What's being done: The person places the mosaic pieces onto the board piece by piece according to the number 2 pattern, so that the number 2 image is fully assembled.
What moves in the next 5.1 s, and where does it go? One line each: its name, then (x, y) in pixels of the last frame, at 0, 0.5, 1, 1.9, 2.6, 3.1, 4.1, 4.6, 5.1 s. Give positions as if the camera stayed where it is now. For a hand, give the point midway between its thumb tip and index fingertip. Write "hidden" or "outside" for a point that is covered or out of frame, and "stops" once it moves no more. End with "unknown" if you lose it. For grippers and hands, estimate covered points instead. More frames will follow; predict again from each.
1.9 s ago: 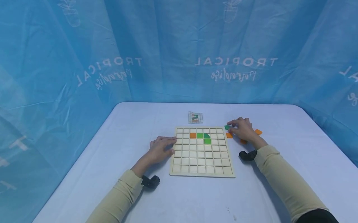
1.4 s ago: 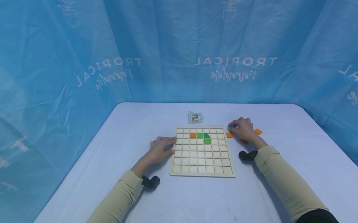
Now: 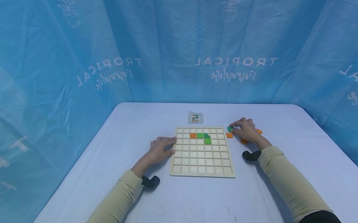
dark green quarter-circle tile: (230, 129) (229, 130) (228, 129) (212, 141) (208, 146) stops
right hand: (227, 128) (225, 129) (225, 128) (208, 141) (204, 145) (203, 147) (204, 146) (218, 141) (236, 140)

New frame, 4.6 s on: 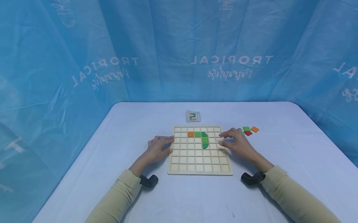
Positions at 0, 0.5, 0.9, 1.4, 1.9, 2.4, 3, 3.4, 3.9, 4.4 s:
light green square tile: (246, 129) (246, 129) (246, 129) (246, 129) (246, 129) (246, 129) (247, 129) (244, 128) (226, 134) (208, 140)
right hand: (215, 139) (233, 138) (243, 135) (248, 129) (246, 128) (243, 129) (244, 130) (240, 129) (222, 135) (205, 141)

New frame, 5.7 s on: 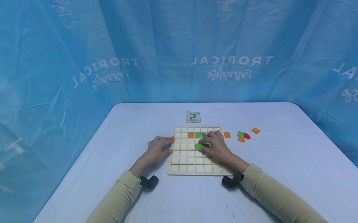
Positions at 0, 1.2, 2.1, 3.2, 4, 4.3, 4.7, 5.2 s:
red quarter-circle tile: (247, 136) hidden (246, 136) (247, 132) (245, 129) (237, 130) (219, 136) (196, 143)
right hand: (194, 146) (221, 133) (245, 137) (247, 133) (244, 131) (236, 131) (217, 137) (194, 143)

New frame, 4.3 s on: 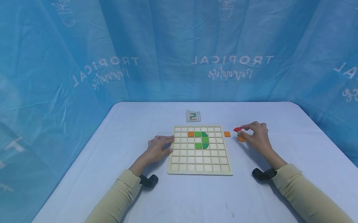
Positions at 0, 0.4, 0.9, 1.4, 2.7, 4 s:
red quarter-circle tile: (237, 129) (219, 136) (196, 142) (192, 142) (191, 146) (191, 146)
right hand: (236, 130) (217, 137) (194, 142) (189, 143) (189, 144) (240, 133)

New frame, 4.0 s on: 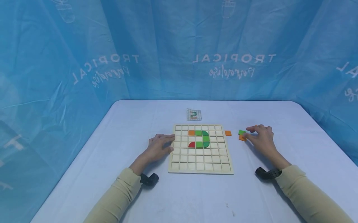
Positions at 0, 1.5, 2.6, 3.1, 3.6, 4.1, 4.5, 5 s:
light green square tile: (242, 133) (242, 133) (208, 145) (195, 148) (192, 151) stops
right hand: (241, 132) (240, 133) (205, 145) (193, 149) (190, 150) (189, 150) (189, 149) (199, 144)

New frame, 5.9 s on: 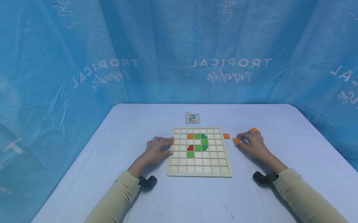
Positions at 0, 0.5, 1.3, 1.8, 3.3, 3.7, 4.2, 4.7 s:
orange square tile: (236, 141) (236, 141) (228, 142) (207, 152) (191, 161) stops
right hand: (232, 140) (234, 141) (226, 143) (204, 153) (187, 161) (189, 158) (209, 141) (221, 135)

